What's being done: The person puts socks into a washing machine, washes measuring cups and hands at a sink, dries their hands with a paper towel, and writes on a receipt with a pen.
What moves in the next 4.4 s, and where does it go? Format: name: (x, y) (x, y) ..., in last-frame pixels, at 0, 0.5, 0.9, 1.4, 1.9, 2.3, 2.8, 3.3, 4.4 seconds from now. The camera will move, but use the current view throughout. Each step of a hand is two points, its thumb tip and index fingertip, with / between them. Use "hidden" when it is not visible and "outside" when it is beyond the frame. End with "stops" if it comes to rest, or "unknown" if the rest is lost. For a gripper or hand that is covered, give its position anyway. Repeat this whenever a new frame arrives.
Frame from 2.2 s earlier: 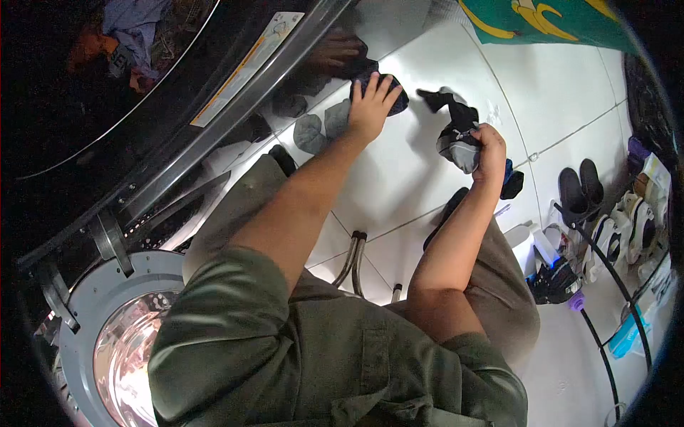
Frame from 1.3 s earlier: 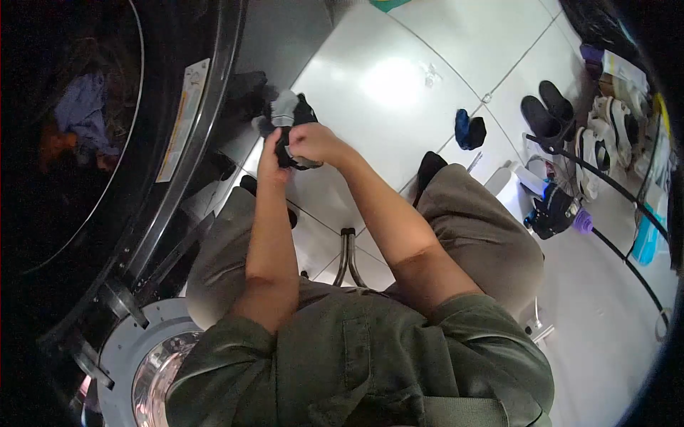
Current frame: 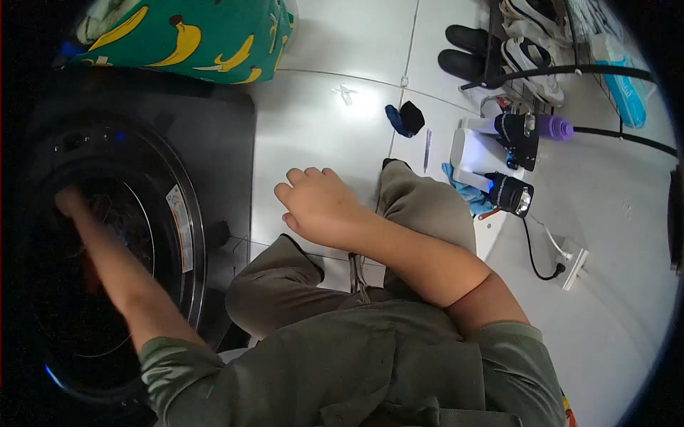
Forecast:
blue and black sock: (405, 118) (405, 118) (362, 111) (144, 242) hidden hidden hidden hidden hidden
clear plastic scrap: (344, 94) (344, 94) (344, 94) (344, 94) (344, 94) (344, 94) (344, 94) hidden (344, 126)
left hand: (69, 170)/(64, 182) (398, 143)/(400, 136) (357, 126)/(352, 123) (147, 258)/(136, 249) (172, 238)/(155, 241) (266, 157)/(257, 143) (331, 127)/(317, 101) (368, 89)/(369, 82) (341, 101)/(342, 100)
right hand: (292, 220)/(290, 201) (357, 189)/(362, 167) (360, 177)/(359, 146) (310, 185)/(310, 161) (290, 225)/(290, 202) (275, 127)/(281, 115) (448, 111)/(450, 111) (466, 98)/(468, 96) (415, 96)/(414, 97)

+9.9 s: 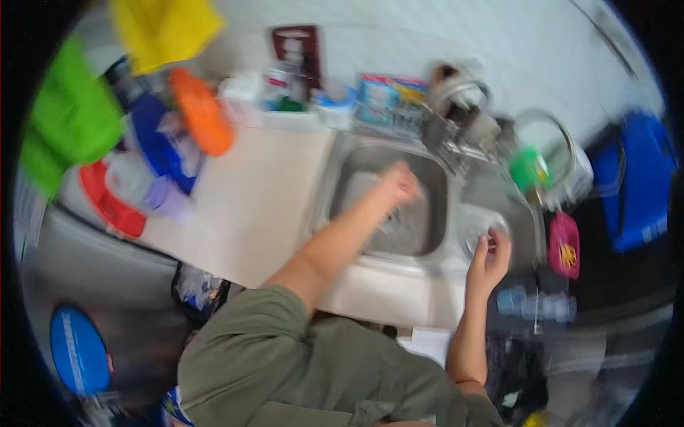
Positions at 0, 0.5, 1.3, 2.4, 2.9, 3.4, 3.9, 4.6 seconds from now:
left hand: (407, 159)/(399, 171) (405, 135)/(401, 145) (416, 147)/(422, 160) (406, 137)/(412, 147) (420, 140)/(424, 155) (385, 122)/(384, 129) (425, 148)/(428, 155) (430, 122)/(431, 128)
right hand: (481, 239)/(491, 232) (439, 138)/(443, 136) (411, 141)/(398, 143) (431, 149)/(436, 149) (409, 137)/(394, 136) (391, 135)/(397, 142) (412, 201)/(413, 207) (436, 136)/(428, 139)

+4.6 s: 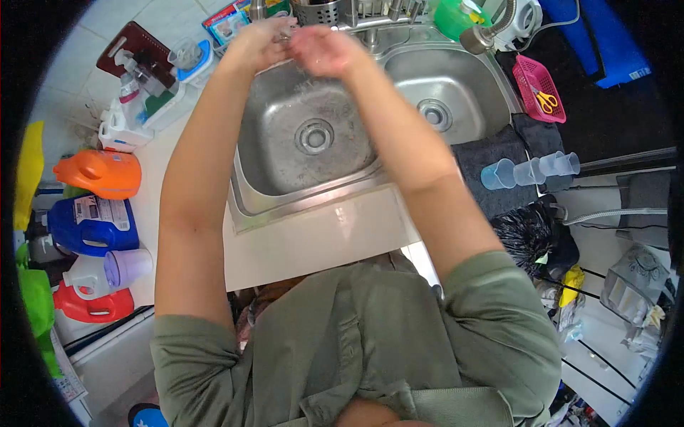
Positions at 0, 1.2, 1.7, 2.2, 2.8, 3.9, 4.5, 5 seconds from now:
left hand: (287, 18)/(294, 23) (287, 62)/(288, 59) (300, 82)/(300, 73) (414, 19)/(415, 11) (434, 40)/(431, 38) (486, 68)/(487, 82) (447, 29)/(448, 20) (437, 5)/outside
right hand: (304, 27)/(294, 36) (314, 49)/(326, 51) (331, 44)/(340, 41) (492, 67)/(508, 60) (473, 45)/(474, 39) (476, 45)/(482, 35) (448, 57)/(445, 53) (462, 71)/(468, 73)

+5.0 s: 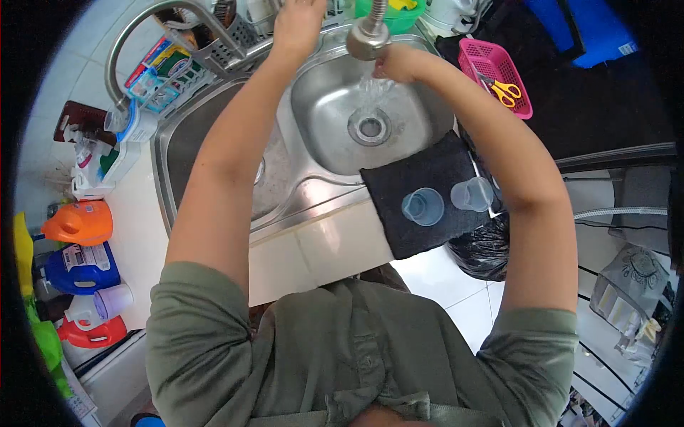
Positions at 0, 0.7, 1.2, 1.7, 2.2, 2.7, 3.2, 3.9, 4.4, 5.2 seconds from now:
left hand: (321, 6)/outside (393, 135)/(403, 110) (394, 120)/(394, 94) (352, 187)/(346, 181) (397, 104)/(396, 87) (383, 141)/(375, 132) (310, 12)/(306, 12) (381, 52)/(386, 50) (347, 73)/(346, 75) (313, 4)/(311, 0)
right hand: (371, 78)/(382, 78) (460, 118)/(458, 107) (444, 118)/(443, 107) (464, 141)/(460, 129) (461, 138)/(455, 129) (408, 104)/(408, 98) (376, 67)/(374, 72) (376, 61)/(368, 55) (341, 53)/(349, 59) outside

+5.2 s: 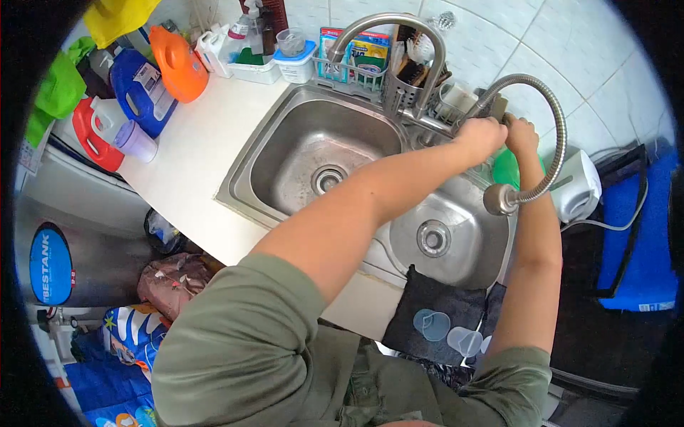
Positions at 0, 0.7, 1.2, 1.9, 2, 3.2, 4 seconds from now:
small clear measuring cup: hidden hidden (507, 103) (498, 209) (484, 221) (468, 207) (468, 215)
left hand: (492, 138)/(492, 133) (487, 143)/(491, 130) (488, 129)/(492, 116) (482, 220)/(489, 197) (480, 243)/(491, 214) (472, 165)/(477, 157) (469, 191)/(470, 199)
right hand: (507, 127)/(508, 118) (501, 116)/(505, 98) (509, 116)/(517, 95) (507, 220)/(514, 207) (490, 226)/(494, 212) (460, 212)/(475, 194) (470, 201)/(462, 213)

